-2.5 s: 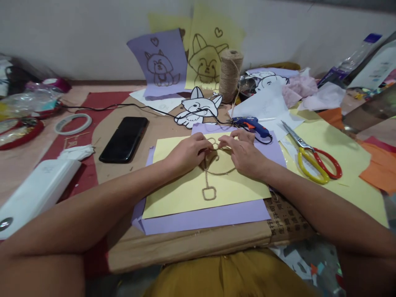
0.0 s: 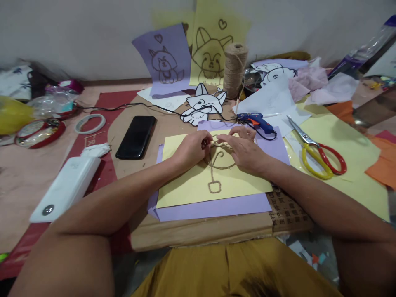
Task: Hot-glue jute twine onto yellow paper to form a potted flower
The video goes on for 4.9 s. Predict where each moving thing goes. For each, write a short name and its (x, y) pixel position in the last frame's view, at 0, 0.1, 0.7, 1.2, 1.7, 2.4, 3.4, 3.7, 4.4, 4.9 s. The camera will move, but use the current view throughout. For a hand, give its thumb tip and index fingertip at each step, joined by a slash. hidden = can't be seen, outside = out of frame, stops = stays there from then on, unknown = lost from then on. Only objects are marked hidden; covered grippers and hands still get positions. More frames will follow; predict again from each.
scissors with red and yellow handles: (316, 148) (316, 148) (316, 148) (316, 148) (310, 146) (320, 145) (254, 160) stops
loose strand of jute twine: (225, 167) (225, 166) (225, 166) (243, 156) (244, 154) (242, 155) (232, 162) stops
left hand: (207, 147)/(211, 143) (207, 147)/(211, 144) (207, 147)/(211, 144) (212, 145)/(213, 146) (213, 143)/(212, 145) (212, 145)/(213, 147) (214, 142)/(214, 144) stops
right hand: (235, 148)/(217, 139) (236, 148)/(218, 137) (233, 150)/(215, 141) (275, 120)/(280, 123) (321, 144)/(319, 146) (319, 157)/(319, 140) (265, 170)/(255, 155) (265, 171)/(256, 155) (264, 171)/(254, 156) (260, 171)/(253, 155)

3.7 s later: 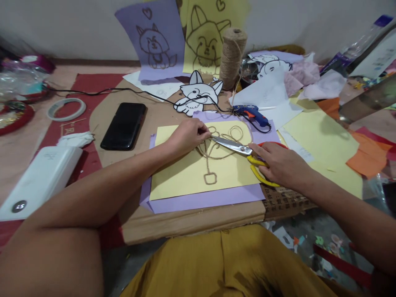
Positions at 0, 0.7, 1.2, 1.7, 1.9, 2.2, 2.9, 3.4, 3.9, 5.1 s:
right hand: (259, 162)/(250, 147) (257, 163)/(249, 149) (254, 163)/(247, 148) (255, 162)/(249, 148) (255, 162)/(249, 148) (253, 162)/(249, 149) (252, 162)/(247, 149) (251, 161)/(248, 147) stops

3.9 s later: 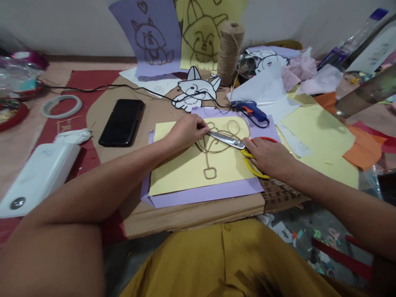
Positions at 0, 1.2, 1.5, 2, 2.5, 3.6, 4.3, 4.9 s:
scissors with red and yellow handles: (244, 147) (244, 145) (258, 148) (311, 133) stops
blue hot glue gun: (251, 110) (251, 110) (251, 110) (251, 110) (251, 110) (266, 87) (285, 81) (239, 119)
loose strand of jute twine: (225, 149) (225, 149) (227, 148) (235, 143) (238, 145) (234, 142) (235, 140) (234, 144)
left hand: (209, 129)/(208, 131) (208, 129)/(207, 130) (206, 127)/(204, 129) (219, 128)/(211, 129) (236, 191)/(231, 189) (223, 164)/(223, 154) stops
right hand: (249, 156)/(246, 144) (250, 153)/(246, 139) (265, 157)/(257, 140) (307, 143)/(311, 132) (257, 137)/(252, 125) (261, 108)/(265, 100) (272, 102)/(278, 87) (240, 134)/(240, 123)

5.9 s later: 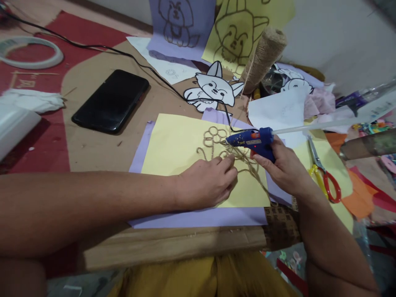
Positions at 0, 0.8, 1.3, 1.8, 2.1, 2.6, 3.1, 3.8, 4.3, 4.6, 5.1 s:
blue hot glue gun: (255, 140) (257, 138) (254, 139) (263, 137) (257, 139) (267, 138) (284, 130) (287, 125) (281, 134) stops
loose strand of jute twine: (246, 165) (246, 165) (245, 165) (246, 164) (245, 165) (245, 164) (245, 163) (252, 168) (260, 173) (254, 177) (253, 176)
left hand: (229, 184)/(228, 175) (229, 184)/(228, 176) (229, 183)/(228, 175) (228, 184)/(228, 176) (229, 183)/(228, 176) (230, 183)/(229, 176) (229, 184)/(229, 176) (237, 152)/(235, 158) (256, 151)/(248, 162) (255, 157)/(241, 170) (257, 163)/(244, 176)
right hand: (253, 156)/(253, 143) (254, 155)/(254, 138) (253, 155)/(252, 142) (260, 154)/(261, 137) (255, 155)/(256, 140) (263, 155)/(264, 141) (278, 149)/(279, 137) (282, 129)/(279, 135) (270, 143)/(258, 124) (249, 150)/(243, 148) (251, 153)/(253, 159)

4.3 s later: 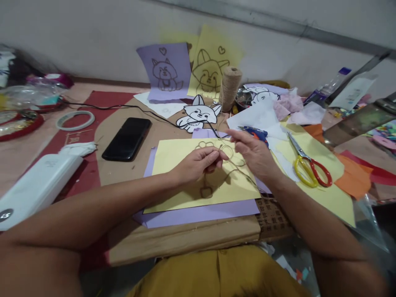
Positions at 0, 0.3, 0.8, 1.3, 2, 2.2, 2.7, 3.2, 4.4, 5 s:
loose strand of jute twine: (234, 167) (230, 171) (230, 170) (228, 172) (227, 182) (227, 180) (225, 177) stops
left hand: (224, 151)/(226, 161) (225, 155)/(223, 168) (229, 160)/(226, 172) (222, 154)/(221, 160) (203, 153)/(202, 155) (202, 156)/(200, 158) stops
right hand: (235, 144)/(226, 133) (221, 152)/(218, 151) (221, 153)/(229, 158) (233, 154)/(221, 153) (226, 178)/(222, 177) (221, 164)/(219, 166) (218, 155)/(212, 153) (217, 156)/(211, 154) stops

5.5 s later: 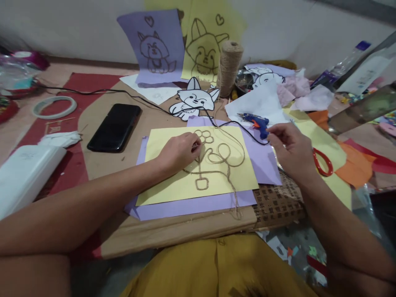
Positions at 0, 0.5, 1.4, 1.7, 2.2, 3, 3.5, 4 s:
scissors with red and yellow handles: (319, 159) (303, 147) (304, 150) (299, 151) (306, 154) stops
blue hot glue gun: (257, 123) (257, 123) (257, 123) (257, 123) (262, 118) (271, 93) (235, 127) (231, 132)
right hand: (269, 136)/(267, 132) (304, 157)/(309, 151) (303, 160)/(306, 148) (298, 142)/(297, 136) (266, 127)/(266, 124) (265, 114)/(268, 103) (238, 139)/(235, 136) (232, 143)/(230, 137)

